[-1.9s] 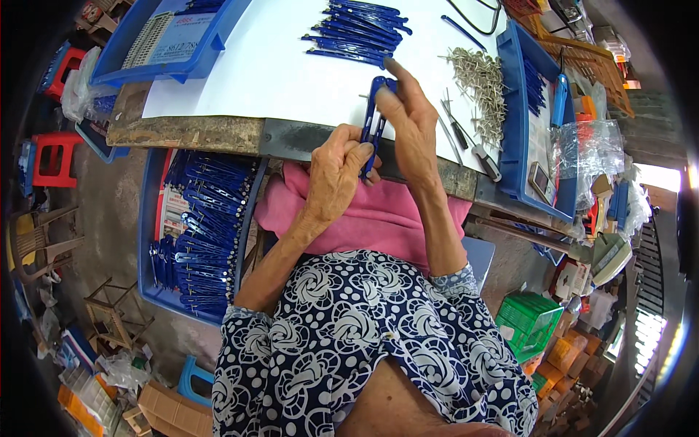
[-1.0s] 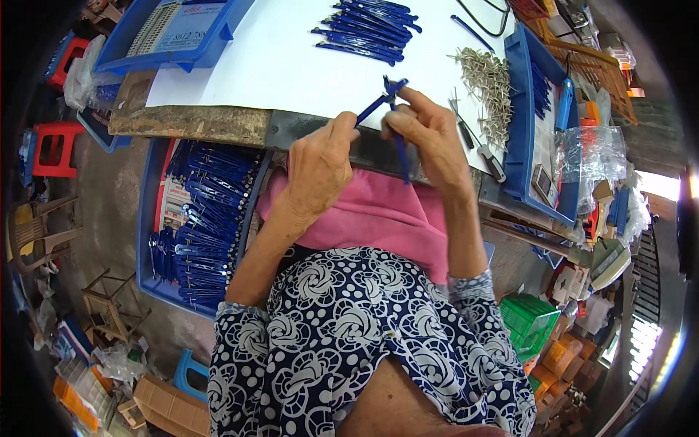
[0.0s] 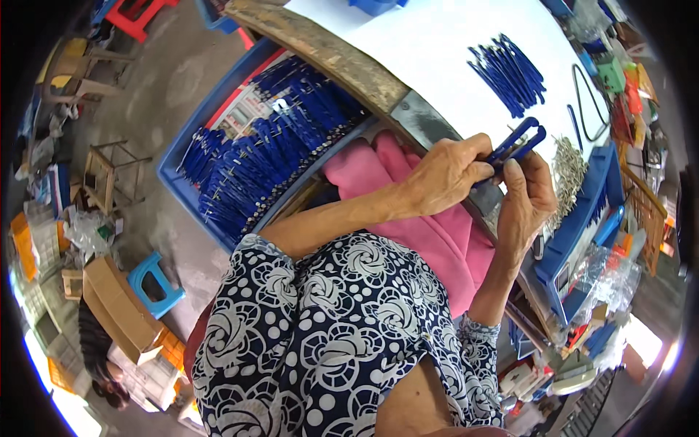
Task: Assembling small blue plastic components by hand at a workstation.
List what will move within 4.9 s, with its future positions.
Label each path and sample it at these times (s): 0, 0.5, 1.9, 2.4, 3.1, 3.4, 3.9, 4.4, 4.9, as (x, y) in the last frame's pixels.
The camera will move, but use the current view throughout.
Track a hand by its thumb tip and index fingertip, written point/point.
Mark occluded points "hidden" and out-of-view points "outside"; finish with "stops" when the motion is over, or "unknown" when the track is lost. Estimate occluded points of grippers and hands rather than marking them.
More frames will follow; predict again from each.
assembled two-arm blue plastic clip: (506, 151) (481, 158) hidden hidden hidden hidden hidden hidden hidden
blue plastic arm with hooked tip: hidden hidden hidden hidden (491, 88) (491, 88) (494, 97) (489, 120) (511, 110)
left hand: (489, 171)/(483, 165) (458, 180)/(463, 174) (263, 72)/(266, 65) (254, 81)/(254, 70) (404, 87)/(416, 82) (473, 101)/(483, 99) (484, 96)/(493, 93) (480, 115)/(491, 113) (502, 112)/(511, 102)
right hand: (510, 161)/(515, 145) (494, 151)/(492, 132) (443, 337)/(419, 319) (460, 384)/(439, 375) (465, 395)/(439, 386) (475, 395)/(448, 379) (503, 341)/(478, 306) (538, 201)/(535, 194) (542, 163)/(541, 163)

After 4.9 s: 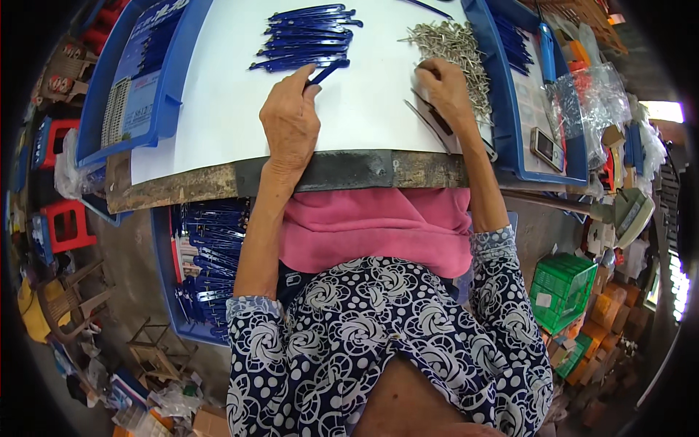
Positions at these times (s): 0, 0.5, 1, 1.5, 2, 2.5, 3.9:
blue plastic arm with hooked tip: (317, 79) (350, 142) (358, 164) (356, 170) (371, 155) (368, 157) (363, 160)
small metal spring pin: hidden (390, 135) (377, 148) (379, 152) (385, 158) (386, 160) (380, 169)
left hand: (315, 88)/(313, 71) (348, 125)/(362, 117) (352, 141)/(364, 144) (361, 146)/(369, 148) (376, 160)/(380, 154) (381, 160)/(379, 157) (376, 163)/(377, 164)
right hand: (416, 73)/(419, 71) (393, 122)/(383, 128) (385, 156)/(378, 152) (388, 159)/(380, 156) (391, 165)/(384, 161) (390, 170)/(385, 160) (382, 174)/(379, 159)

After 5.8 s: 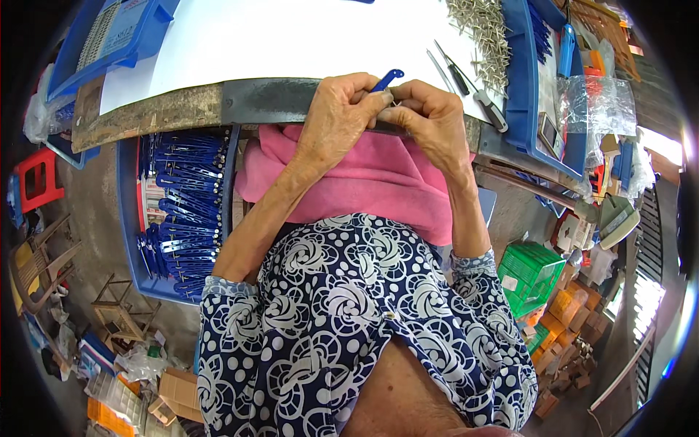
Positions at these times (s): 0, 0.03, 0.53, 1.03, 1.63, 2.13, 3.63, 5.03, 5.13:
blue plastic arm with hooked tip: (376, 90) (376, 89) (369, 86) (368, 94) (383, 91) (388, 99) (382, 105) (371, 99) (371, 100)
small metal spring pin: (393, 104) (394, 104) (403, 94) (404, 87) (397, 98) (401, 107) hidden (382, 110) (383, 111)
left hand: (389, 95)/(391, 102) (388, 95)/(390, 101) (380, 85)/(388, 88) (381, 84)/(399, 80) (392, 98)/(403, 96) (397, 106)/(399, 107) (384, 114)/(386, 104) (378, 107)/(381, 106) (378, 108)/(381, 106)
right hand: (385, 108)/(382, 97) (384, 109)/(382, 96) (387, 102)/(390, 78) (405, 93)/(400, 85) (401, 107)/(392, 99) (401, 116)/(394, 109) (389, 127)/(385, 119) (375, 122)/(378, 113) (377, 124)/(380, 115)

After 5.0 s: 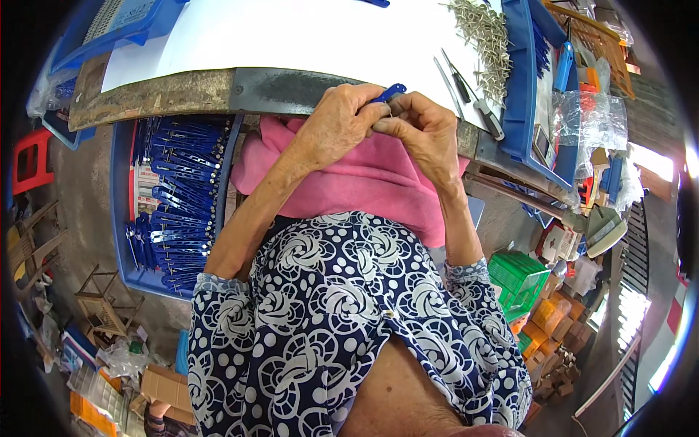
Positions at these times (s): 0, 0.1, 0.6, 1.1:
blue plastic arm with hooked tip: (379, 99) (379, 100) (392, 101) (407, 109)
small metal spring pin: (389, 110) (390, 111) (402, 117) (417, 123)
left hand: (386, 107)/(388, 107) (386, 108)/(388, 106) (401, 109)/(401, 109) (416, 121)/(414, 124)
right hand: (381, 122)/(385, 113) (382, 124)/(386, 115) (400, 124)/(410, 110) (424, 130)/(425, 117)

